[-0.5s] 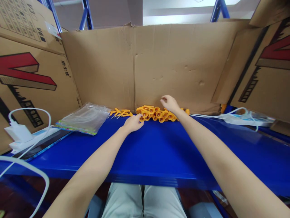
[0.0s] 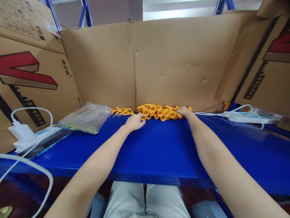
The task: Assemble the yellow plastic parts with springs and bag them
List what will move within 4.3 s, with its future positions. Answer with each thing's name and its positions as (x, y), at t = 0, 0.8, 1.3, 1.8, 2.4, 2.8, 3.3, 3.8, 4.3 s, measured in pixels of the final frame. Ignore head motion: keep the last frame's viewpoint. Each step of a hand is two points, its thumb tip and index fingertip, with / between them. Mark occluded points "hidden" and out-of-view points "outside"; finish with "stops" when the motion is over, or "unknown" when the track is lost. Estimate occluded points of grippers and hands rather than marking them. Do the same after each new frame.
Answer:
yellow T-handle with metal spiral: hidden hidden hidden hidden hidden hidden hidden (118, 113) (125, 109)
left hand: (144, 121)/(144, 118) (145, 121)/(145, 119) (145, 121)/(145, 118) (145, 122)/(145, 119) (145, 122)/(145, 120) (144, 121)/(144, 121) (127, 119)/(123, 114) (122, 118)/(124, 116) (125, 109)/(128, 106)
right hand: (174, 111)/(173, 110) (170, 110)/(171, 110) (172, 111)/(174, 111) (181, 115)/(182, 114) (182, 115)/(182, 113) (182, 114)/(182, 113) (185, 115)/(188, 116) stops

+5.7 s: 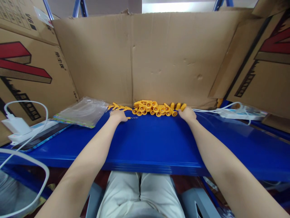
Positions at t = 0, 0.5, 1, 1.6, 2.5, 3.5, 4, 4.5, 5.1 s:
yellow T-handle with metal spiral: (128, 118) (137, 118) (138, 115) (137, 114) stops
yellow bell-shaped plastic sleeve: (183, 107) (165, 105) (157, 112) (151, 113) (149, 112) stops
left hand: (126, 120)/(124, 117) (135, 120)/(135, 118) (136, 118)/(136, 115) (137, 117)/(137, 115) (135, 117)/(135, 114) (136, 116)/(136, 114) (136, 116)/(136, 114) (137, 116)/(136, 113) (138, 115)/(136, 112)
right hand: (179, 110)/(182, 109) (167, 108)/(163, 105) (159, 114)/(154, 112) (152, 116)/(148, 113) (151, 115)/(152, 110) (149, 111)/(151, 114) (150, 112)/(149, 110) (151, 104)/(153, 116) (151, 109)/(151, 113)

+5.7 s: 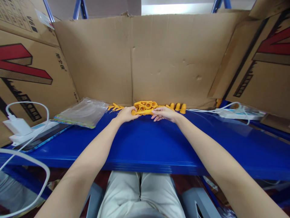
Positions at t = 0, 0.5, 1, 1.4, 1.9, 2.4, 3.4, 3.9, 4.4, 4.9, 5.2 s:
yellow T-handle with metal spiral: (136, 113) (136, 113) (136, 113) (136, 113) (136, 113) (136, 113) (164, 92) (160, 105) stops
yellow bell-shaped plastic sleeve: (148, 112) (148, 113) (148, 112) (147, 113) (147, 113) (148, 112) (171, 100) (164, 105) stops
left hand: (139, 116)/(136, 113) (140, 115)/(136, 113) (140, 116)/(136, 113) (141, 116)/(136, 114) (141, 116)/(136, 113) (141, 116)/(136, 113) (140, 117)/(140, 111) (140, 117)/(140, 113) (140, 118)/(141, 114) (132, 116)/(133, 116) (127, 115)/(125, 113)
right hand: (151, 111)/(150, 114) (151, 117)/(150, 112) (149, 115)/(149, 115) (149, 112)/(150, 116) (149, 114)/(149, 112) (150, 115)/(151, 114) (168, 101)/(168, 95) (161, 105)/(163, 96) (179, 113)/(180, 110) stops

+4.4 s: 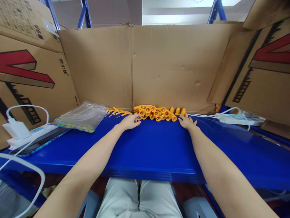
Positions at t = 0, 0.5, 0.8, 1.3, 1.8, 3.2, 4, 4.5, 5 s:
yellow T-handle with metal spiral: (126, 113) (126, 113) (126, 113) (129, 116) (132, 120) (131, 124) (137, 120) stops
yellow bell-shaped plastic sleeve: hidden hidden hidden hidden hidden (183, 112) (155, 113) (155, 117) (155, 116)
left hand: (140, 122)/(140, 118) (132, 120)/(133, 120) (127, 119)/(125, 117) (132, 119)/(130, 122) (133, 120)/(135, 120) (128, 122)/(131, 121) (135, 121)/(135, 121) (136, 121)/(136, 121) (137, 120)/(139, 119)
right hand: (179, 118)/(180, 115) (178, 118)/(179, 115) (178, 117)/(179, 115) (179, 117)/(180, 115) (179, 116)/(179, 116) (182, 114)/(181, 113) (156, 116)/(155, 111) (156, 120)/(156, 116) (156, 118)/(156, 114)

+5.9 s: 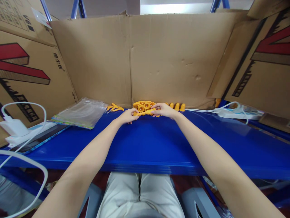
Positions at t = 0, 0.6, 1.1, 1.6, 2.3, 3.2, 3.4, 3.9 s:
yellow T-handle with metal spiral: (136, 114) (135, 113) (135, 112) (135, 112) (135, 112) (139, 110) (149, 102) (162, 94)
yellow bell-shaped plastic sleeve: (150, 111) (148, 112) (147, 111) (147, 112) (148, 111) (150, 108) (161, 100) (168, 102)
left hand: (140, 117)/(139, 114) (136, 115)/(136, 113) (136, 115)/(136, 113) (136, 114)/(136, 112) (140, 115)/(136, 112) (142, 116)/(140, 105) (140, 116)/(139, 104) (140, 118)/(141, 112)
right hand: (149, 113)/(151, 109) (148, 107)/(153, 114) (148, 113)/(150, 108) (148, 109)/(151, 113) (149, 115)/(149, 109) (152, 106)/(154, 104) (162, 97)/(164, 95) (166, 104)/(164, 98)

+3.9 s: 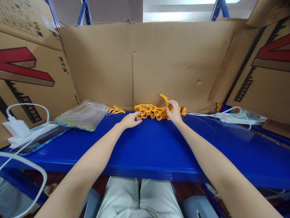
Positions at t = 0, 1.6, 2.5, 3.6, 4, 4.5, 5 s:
yellow T-handle with metal spiral: (164, 97) (168, 107) stops
yellow bell-shaped plastic sleeve: (170, 106) (176, 113) (174, 112) (176, 114) stops
yellow bell-shaped plastic sleeve: hidden hidden hidden (174, 103) (173, 107) (159, 119) (155, 120)
yellow T-handle with metal spiral: (120, 111) (120, 111) (120, 111) (120, 111) (120, 111) (121, 112) (125, 116)
left hand: (141, 121)/(142, 115) (141, 122)/(141, 121) (141, 122)/(141, 122) (118, 117)/(113, 113) (118, 117)/(115, 114) (122, 116)/(122, 116) (130, 119)/(133, 118)

